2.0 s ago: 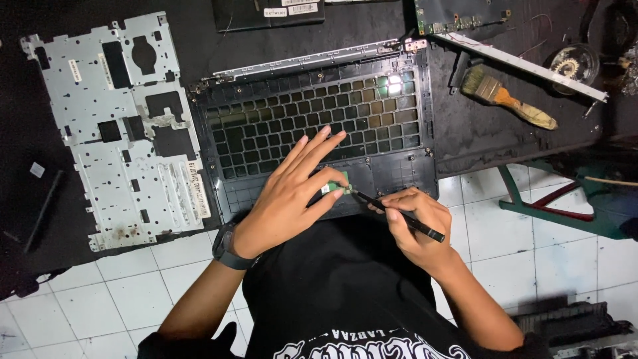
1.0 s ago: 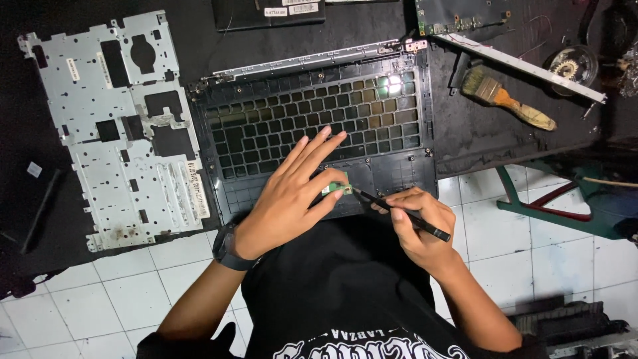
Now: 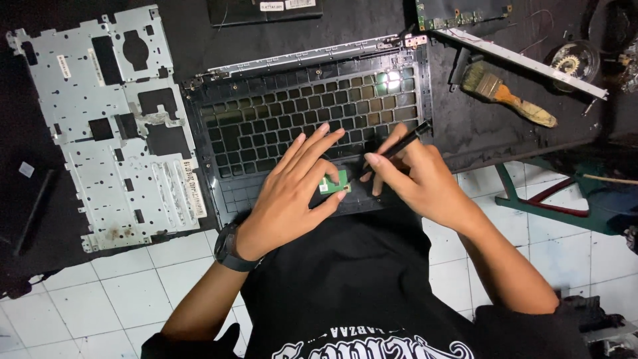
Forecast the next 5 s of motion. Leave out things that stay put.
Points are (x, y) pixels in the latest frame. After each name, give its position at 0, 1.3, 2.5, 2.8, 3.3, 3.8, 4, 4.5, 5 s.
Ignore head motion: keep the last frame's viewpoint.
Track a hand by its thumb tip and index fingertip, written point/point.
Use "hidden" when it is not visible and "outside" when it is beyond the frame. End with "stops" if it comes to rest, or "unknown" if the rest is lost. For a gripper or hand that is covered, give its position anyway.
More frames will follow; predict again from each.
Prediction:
black tweezers: (391, 152) (385, 154) (400, 219) (385, 155) (358, 127) stops
right hand: (370, 160)/(380, 161) (361, 167)/(373, 169) (379, 216)/(391, 211) (369, 160)/(370, 161) (339, 155)/(352, 81) (335, 158)/(344, 90) (336, 156)/(349, 84) (338, 156)/(349, 86) (337, 158)/(349, 91)

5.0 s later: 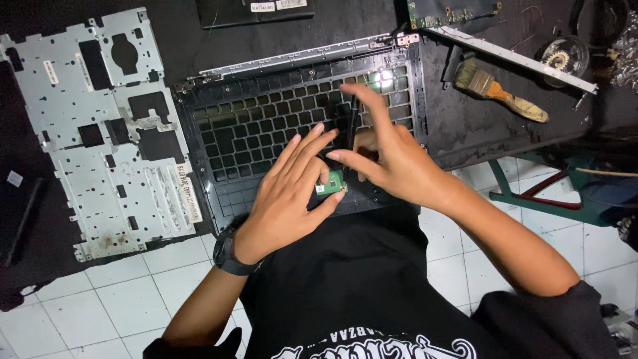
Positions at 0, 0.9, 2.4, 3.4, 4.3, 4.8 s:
black tweezers: (352, 130) (354, 128) (415, 164) (417, 164) (419, 251) (383, 231)
left hand: (343, 190)/(324, 188) (343, 190)/(323, 189) (350, 187)/(342, 186) (353, 184)/(347, 177) stops
right hand: (333, 158)/(343, 90) (334, 155)/(348, 85) (396, 169)/(452, 118) (399, 168)/(462, 120) (407, 254)/(398, 238) (377, 231)/(373, 220)

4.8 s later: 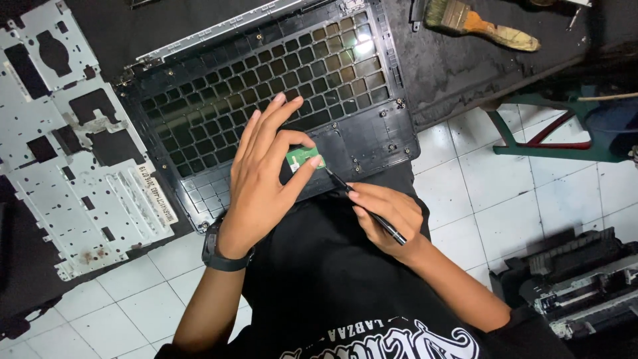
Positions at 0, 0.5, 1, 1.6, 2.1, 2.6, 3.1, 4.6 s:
black tweezers: (365, 205) (360, 206) (363, 205) (383, 202) (370, 198) (367, 198) (368, 199) (375, 196)
right hand: (358, 207)/(353, 196) (353, 206)/(349, 197) (355, 206)/(350, 197) (376, 202)/(369, 192) (361, 193)/(357, 186) (359, 193)/(355, 186) (357, 195)/(354, 189) (366, 194)/(360, 186)

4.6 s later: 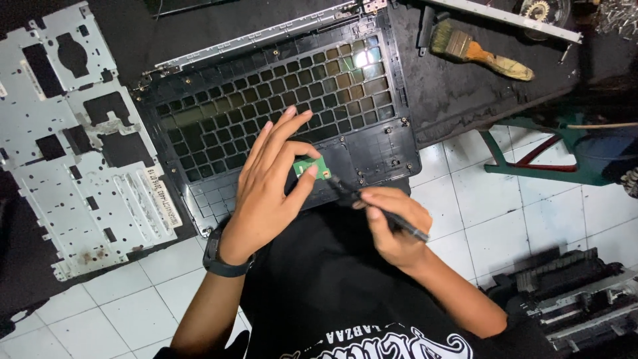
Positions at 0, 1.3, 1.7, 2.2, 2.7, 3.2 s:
black tweezers: (379, 208) (369, 74) (410, 82) (420, 77) stops
paintbrush with wooden handle: (480, 54) (480, 54) (480, 54) (488, 61) (329, 77) hidden
left hand: (316, 165)/(318, 160) (245, 177)/(250, 169) (243, 180)/(250, 173) (244, 181)/(250, 174) (325, 205)/(334, 193) (336, 203)/(345, 176)
right hand: (371, 206)/(365, 198) (354, 90)/(363, 100) (403, 98)/(421, 62) (489, 79)/(516, 65) (363, 59)/(346, 75) (115, 99)/(105, 125)

